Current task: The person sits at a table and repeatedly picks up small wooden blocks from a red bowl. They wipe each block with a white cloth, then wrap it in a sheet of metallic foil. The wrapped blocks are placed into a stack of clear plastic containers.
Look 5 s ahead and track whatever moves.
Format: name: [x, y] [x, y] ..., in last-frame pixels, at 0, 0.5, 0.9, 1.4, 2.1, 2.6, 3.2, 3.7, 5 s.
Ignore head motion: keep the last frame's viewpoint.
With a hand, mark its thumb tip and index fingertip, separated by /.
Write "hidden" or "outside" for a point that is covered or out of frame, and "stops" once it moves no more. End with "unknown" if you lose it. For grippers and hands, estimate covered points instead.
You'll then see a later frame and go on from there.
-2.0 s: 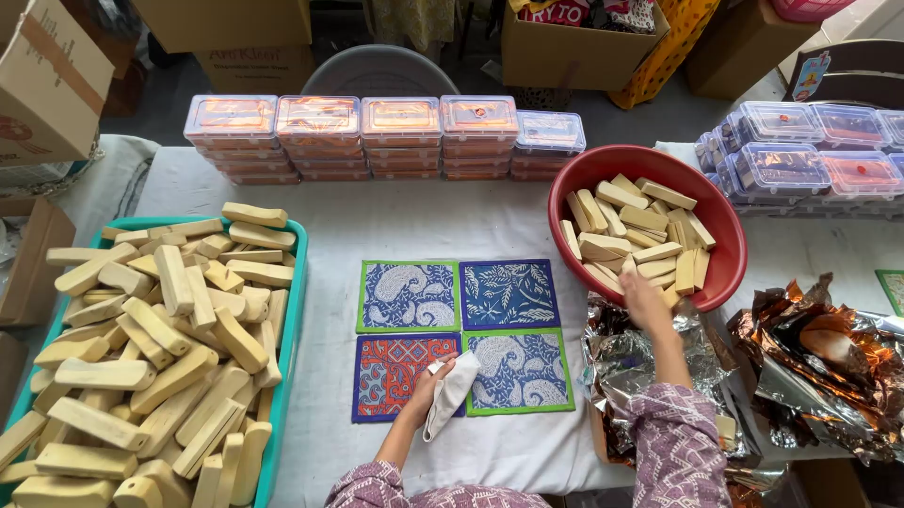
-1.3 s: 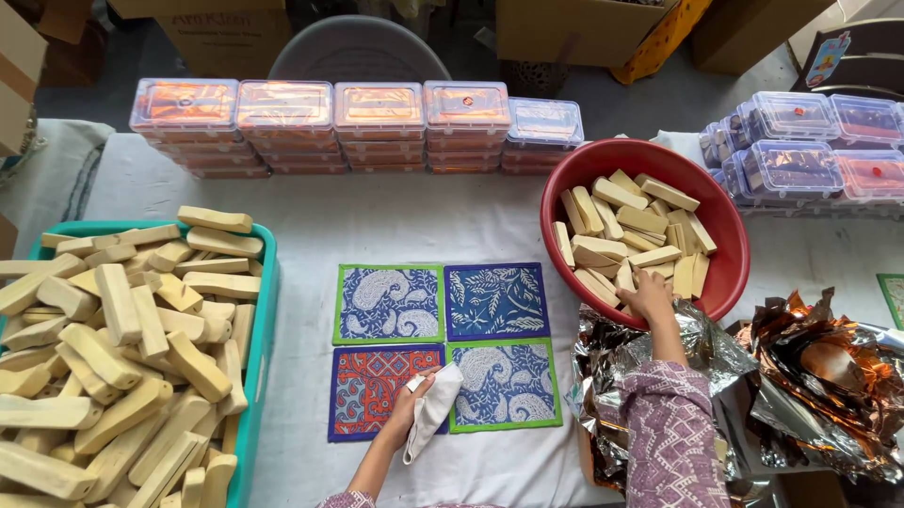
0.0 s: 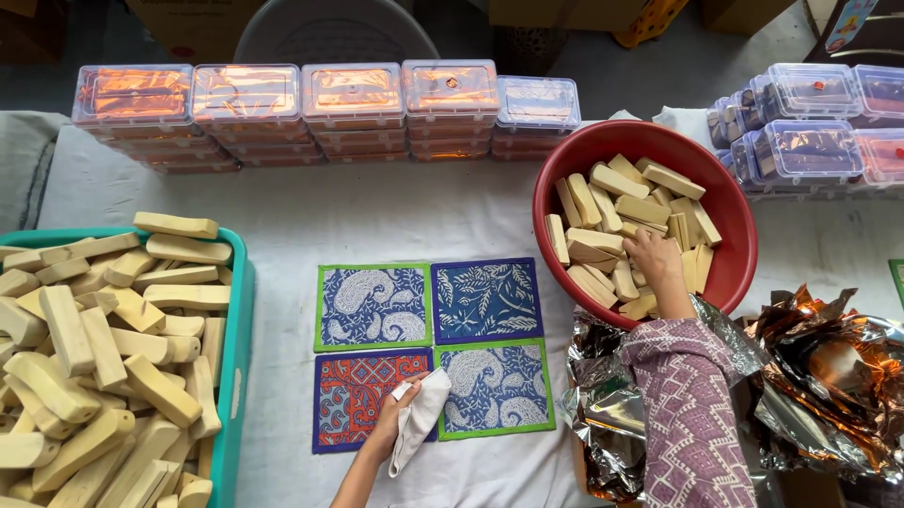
white cloth: [420, 416] [419, 415] [421, 415] [419, 418] [419, 416] [410, 417] [453, 440] [461, 450] [458, 363]
small wooden block: hidden hidden [594, 297] [413, 369] stops
small wooden block: hidden hidden hidden hidden [602, 236] [453, 373] [446, 382] [453, 384] hidden
left hand: [419, 382]/[429, 376] [419, 380]/[431, 373] [421, 380]/[434, 373] [415, 381]/[431, 374] [415, 382]/[429, 373] [406, 388]/[406, 365] [462, 426]/[435, 374] [448, 472]/[439, 423] [447, 463]/[444, 437]
right hand: [640, 253]/[629, 241] [639, 265]/[634, 258] [583, 269]/[580, 235] [570, 253]/[585, 242] [592, 241]/[616, 233] [432, 406]/[448, 370] [479, 398]/[433, 384] [471, 405]/[450, 372] [455, 379]/[475, 344]

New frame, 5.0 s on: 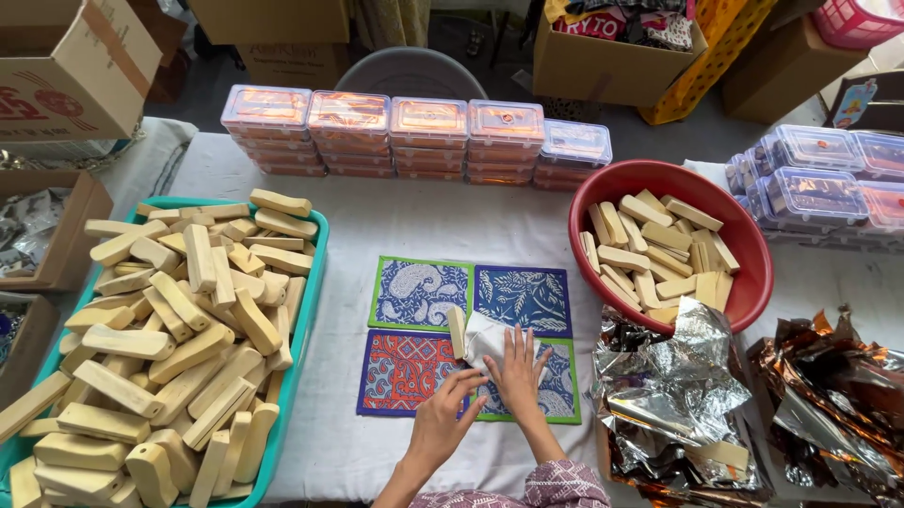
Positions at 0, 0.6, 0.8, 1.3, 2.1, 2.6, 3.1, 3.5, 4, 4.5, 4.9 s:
white cloth: [492, 343] [489, 355] [476, 360] [468, 372] [493, 352] [472, 354] [506, 336] [503, 331] [471, 344] [488, 345] [501, 349]
small wooden block: hidden [492, 338] [476, 360] [465, 348] [482, 349] [468, 347] [490, 351] [495, 365] [477, 345] [473, 351] [473, 358]
left hand: [484, 400]/[483, 378] [466, 393]/[469, 378] [485, 383]/[478, 348] [475, 372]/[450, 335] [472, 363]/[458, 346] [476, 374]/[450, 332] [467, 354]/[470, 337] [475, 370]/[478, 356] [479, 377]/[428, 321] [482, 385]/[474, 324] [469, 363]/[463, 347]
right hand: [487, 358]/[508, 327] [505, 336]/[504, 317] [483, 344]/[474, 333] [477, 347]/[470, 333] [514, 341]/[498, 332] [482, 340]/[475, 325] [518, 332]/[507, 330] [515, 326]/[504, 325] [491, 336]/[485, 325] [493, 339]/[477, 342] [523, 341]/[502, 333]

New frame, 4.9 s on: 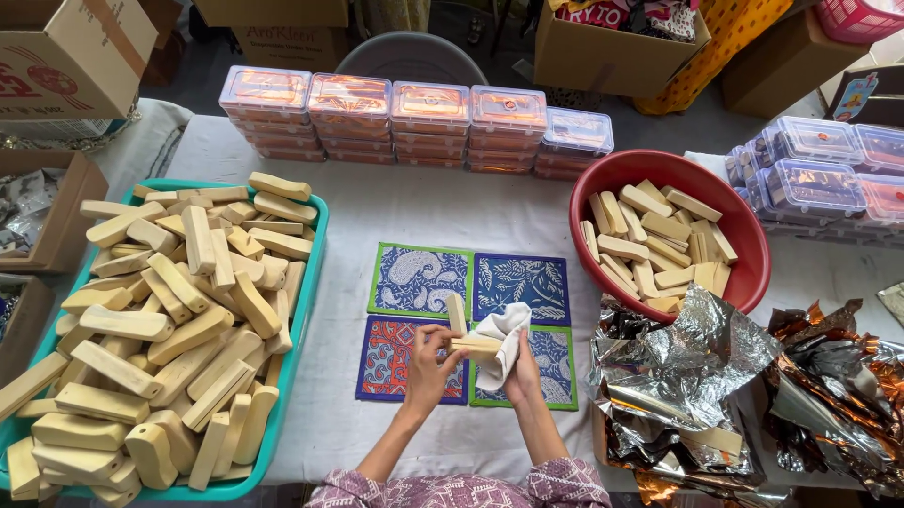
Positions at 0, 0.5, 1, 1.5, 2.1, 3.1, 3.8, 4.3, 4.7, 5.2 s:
white cloth: [503, 339] [499, 329] [484, 345] [514, 331] [479, 347] [484, 346] [524, 333] [518, 338] [511, 338] [504, 332]
small wooden block: [456, 315] [456, 315] [456, 315] [456, 315] [456, 315] [456, 315] [456, 315] [460, 305] [486, 327] [499, 342]
small wooden block: [476, 347] [494, 351] [461, 326] [500, 354] [462, 336] [461, 326] [437, 325] [428, 321] stops
left hand: [472, 352]/[466, 337] [489, 381]/[489, 365] [475, 347]/[444, 294] [498, 384]/[500, 359] [480, 358]/[450, 298] [478, 359]/[447, 307] [441, 317]/[435, 301] [458, 326]/[469, 295] [490, 332]/[472, 305] [500, 383]/[490, 327]
right hand: [525, 331]/[504, 324] [515, 329]/[502, 322] [485, 334]/[474, 329] [527, 331]/[514, 328] [480, 337]/[471, 335] [488, 335]/[477, 336] [548, 328]/[525, 316] [554, 333]/[525, 317] [534, 331]/[509, 319] [517, 329]/[504, 322]

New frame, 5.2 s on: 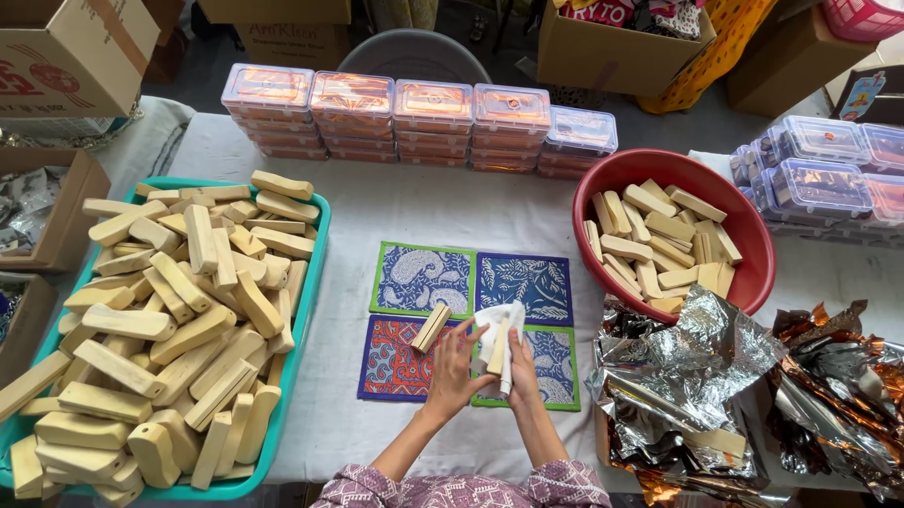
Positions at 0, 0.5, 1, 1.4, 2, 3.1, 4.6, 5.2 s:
white cloth: [501, 333] [500, 344] [493, 345] [489, 349] [488, 346] [486, 349] [483, 357] [575, 295]
small wooden block: [499, 346] [477, 336] [489, 346] [468, 339] [483, 337] [479, 331] [465, 346] [447, 372]
left hand: [498, 384]/[488, 328] [480, 351]/[466, 309] [490, 372]/[477, 326] [475, 355]/[458, 309] [486, 366]/[458, 314] [482, 363]/[457, 312] [472, 342]/[455, 314] [450, 358]/[437, 338]
right hand: [515, 330]/[502, 323] [509, 332]/[500, 330] [506, 335]/[500, 329] [495, 338]/[486, 340] [498, 337]/[491, 329] [491, 339]/[485, 329] [484, 345]/[476, 339] [550, 300]/[585, 273]

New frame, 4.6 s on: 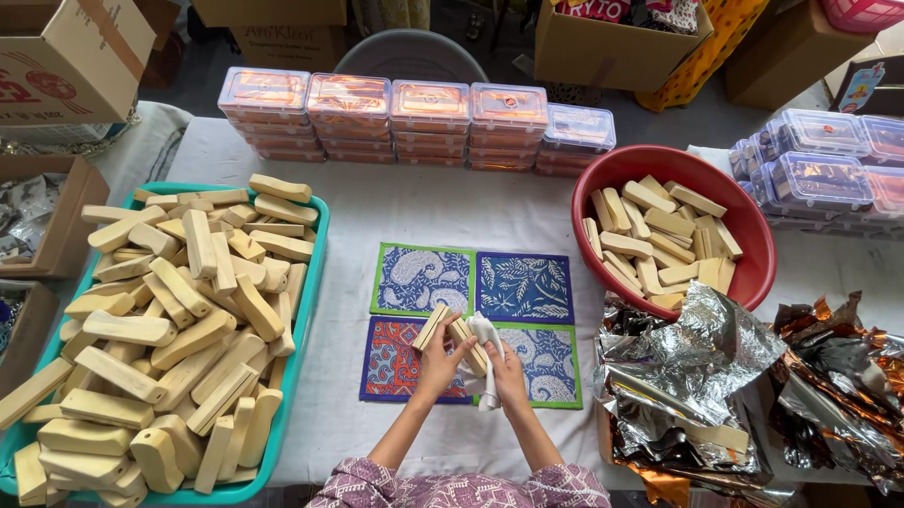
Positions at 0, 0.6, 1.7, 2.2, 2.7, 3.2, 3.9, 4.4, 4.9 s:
white cloth: [487, 356] [579, 294] [618, 264] [617, 265] [619, 269] [622, 263] [620, 261] [561, 290] [473, 331]
small wooden block: [469, 346] [453, 367] [452, 367] [452, 369] [451, 372] [454, 370] [454, 367] [461, 360] [456, 321]
left hand: [477, 341]/[459, 313] [455, 357]/[441, 337] [454, 358]/[444, 337] [453, 359]/[445, 338] [452, 360]/[443, 338] [457, 361]/[445, 342] [454, 359]/[443, 335] [458, 353]/[450, 330] [467, 334]/[463, 308]
right hand: [489, 344]/[480, 338] [554, 298]/[590, 271] [571, 282]/[611, 261] [567, 284]/[613, 262] [563, 291]/[612, 264] [561, 289]/[608, 262] [573, 271]/[613, 260] [575, 279]/[592, 262] [472, 349]/[475, 326]

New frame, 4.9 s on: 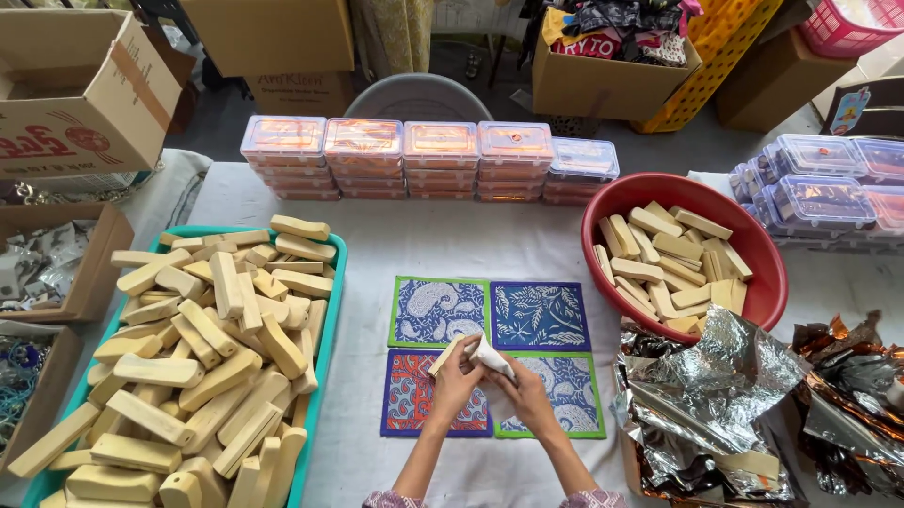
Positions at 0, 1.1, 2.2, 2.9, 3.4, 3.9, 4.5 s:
white cloth: [493, 358] [496, 364] [642, 292] stops
small wooden block: [473, 349] [474, 347] [500, 389] [501, 363] [503, 360] [489, 348] [497, 352]
small wooden block: [444, 358] [444, 358] [444, 358] [454, 351] [451, 352] [477, 344] [485, 350]
left hand: [485, 361]/[479, 335] [501, 386]/[459, 331] [489, 405]/[484, 385] [474, 371]/[465, 356] [450, 366]/[449, 343] [479, 354]/[472, 339] [494, 367]/[482, 347]
right hand: [491, 375]/[492, 353] [506, 364]/[496, 358] [587, 294]/[620, 280] [506, 380]/[507, 361] [511, 370]/[513, 351] [488, 361]/[495, 337] [499, 374]/[505, 349]

